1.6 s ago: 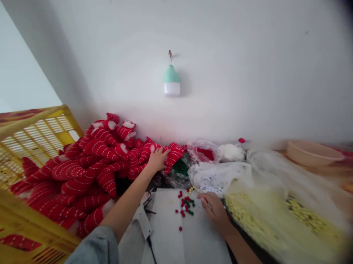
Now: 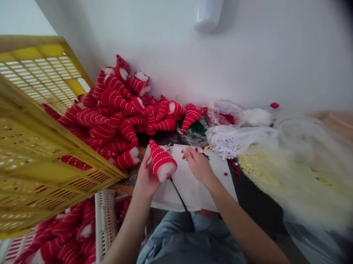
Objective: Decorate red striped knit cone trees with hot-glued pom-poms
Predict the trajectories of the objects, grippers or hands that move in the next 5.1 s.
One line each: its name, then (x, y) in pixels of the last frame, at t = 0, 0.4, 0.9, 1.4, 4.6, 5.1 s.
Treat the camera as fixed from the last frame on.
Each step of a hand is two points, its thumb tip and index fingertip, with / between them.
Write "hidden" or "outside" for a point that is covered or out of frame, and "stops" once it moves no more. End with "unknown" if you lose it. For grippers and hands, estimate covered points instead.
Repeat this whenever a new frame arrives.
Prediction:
red striped knit cone tree: (161, 161) (147, 155) (141, 141) (181, 152) (182, 155) (182, 157)
white hot glue gun: (163, 163) (164, 165) (186, 148) hidden (209, 182) (214, 175)
left hand: (152, 153)/(161, 150) (137, 145)/(150, 143) (133, 129)/(146, 128) (178, 142)/(183, 143) (178, 147)/(183, 148) (179, 147)/(187, 146)
right hand: (183, 150)/(182, 154) (159, 172)/(169, 160) (186, 157)/(186, 154) unknown

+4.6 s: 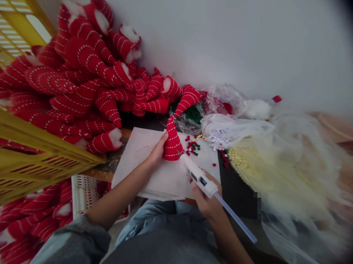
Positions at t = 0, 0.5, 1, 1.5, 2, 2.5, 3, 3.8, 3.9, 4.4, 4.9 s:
red striped knit cone tree: (172, 142) (172, 145) (172, 145) (175, 147) (175, 149) (175, 147) (175, 148) (176, 150) stops
white hot glue gun: (199, 176) (205, 169) (204, 169) (206, 168) (205, 166) (202, 169) (201, 169) (208, 161) (207, 160) (206, 160) (212, 159)
left hand: (168, 134)/(173, 135) (169, 134)/(178, 133) (169, 134)/(178, 134) (172, 137)/(179, 136) (173, 137)/(180, 137) (175, 138)/(179, 135) (175, 139)/(179, 135) (175, 139)/(181, 139) stops
right hand: (192, 181)/(189, 182) (198, 174)/(193, 178) (198, 175)/(193, 178) (198, 172)/(194, 175) (198, 171)/(195, 178) (196, 174)/(193, 180) (194, 174)/(193, 178) (201, 166)/(196, 170) (200, 165)/(196, 170) (199, 165)/(196, 171) (202, 164)/(198, 167)

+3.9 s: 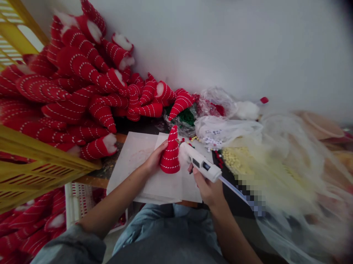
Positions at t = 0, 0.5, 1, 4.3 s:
white hot glue gun: (199, 161) (199, 162) (204, 160) (140, 147)

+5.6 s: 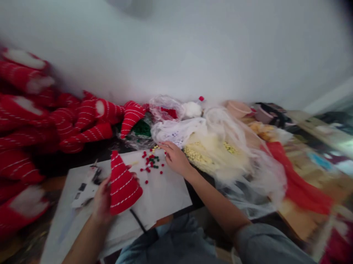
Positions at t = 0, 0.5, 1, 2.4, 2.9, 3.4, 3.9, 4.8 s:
red striped knit cone tree: (122, 186) (124, 185) (126, 185) (125, 187) (125, 186) (124, 185) (124, 184) (129, 180)
handful of yellow pom-poms: hidden hidden hidden (159, 157) (159, 157) (159, 157) (158, 158) (166, 159)
handful of green pom-poms: hidden hidden hidden hidden (141, 130) (150, 133) (152, 159) (162, 155)
left hand: (117, 176)/(127, 166) (118, 176)/(128, 166) (118, 174)/(130, 169) (117, 175)/(130, 167) (118, 175)/(130, 170) (116, 175)/(130, 169) (116, 175)/(130, 167) (122, 171)/(135, 166)

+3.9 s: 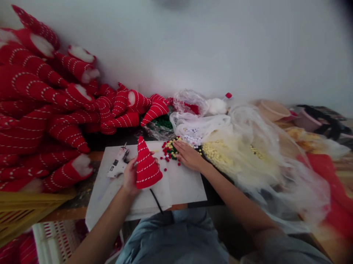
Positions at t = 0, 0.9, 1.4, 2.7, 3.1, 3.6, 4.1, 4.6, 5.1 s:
red striped knit cone tree: (146, 166) (150, 164) (167, 149) (170, 154) (172, 156) (173, 157) (173, 157) (174, 158) (165, 148)
handful of green pom-poms: (172, 149) (180, 147) stops
yellow pom-pom: hidden hidden hidden (176, 153) (180, 145) (177, 142) (176, 144) (179, 143) (164, 133)
left hand: (141, 157)/(152, 153) (146, 155)/(156, 153) (163, 139)/(171, 138) (167, 142)/(172, 144) (170, 144)/(173, 146) (171, 146)/(174, 146) (171, 146)/(174, 144) (174, 148)/(176, 146) (160, 138)/(164, 142)
right hand: (177, 154)/(173, 144) (189, 166)/(185, 161) (187, 165)/(185, 163) (177, 152)/(174, 154) (181, 144)/(185, 134) (180, 139)/(180, 135) (179, 140)/(178, 143) (180, 140)/(180, 142) (184, 165)/(182, 163)

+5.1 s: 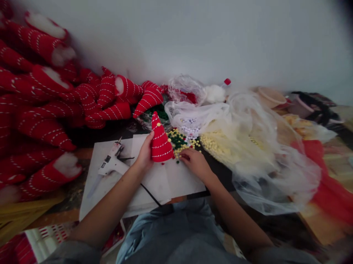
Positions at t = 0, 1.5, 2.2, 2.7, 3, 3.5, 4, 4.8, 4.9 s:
red striped knit cone tree: (161, 142) (162, 142) (161, 142) (162, 143) (163, 144) (153, 137) (161, 142) (164, 146) (163, 145)
yellow pom-pom: (158, 125) (161, 126) (160, 126) (163, 128) (162, 128) (147, 121) (161, 126) (168, 131) (165, 129)
yellow pom-pom: (180, 155) (160, 147) (158, 148) (160, 149) (160, 149) (148, 142) (159, 148) (164, 151) (161, 151)
white pom-pom: hidden (191, 133) (185, 141) (168, 146) (166, 147) (156, 136) (167, 143) (170, 147) (170, 148)
red pom-pom: hidden hidden hidden hidden hidden (167, 154) (180, 137) (163, 142) (164, 141)
left hand: (155, 131)/(159, 134) (157, 132)/(160, 133) (156, 132)/(159, 133) (158, 134)/(161, 133) (158, 135)/(162, 133) (146, 128)/(153, 128) (157, 132)/(158, 132) (162, 136)/(162, 134) (159, 134)/(161, 134)
right hand: (181, 158)/(179, 156) (192, 137)/(187, 135) (183, 143)/(184, 141) (169, 143)/(168, 146) (168, 141)/(166, 144) (171, 160)/(168, 155) (179, 138)/(180, 134) (166, 140)/(162, 143) (169, 141)/(164, 142)

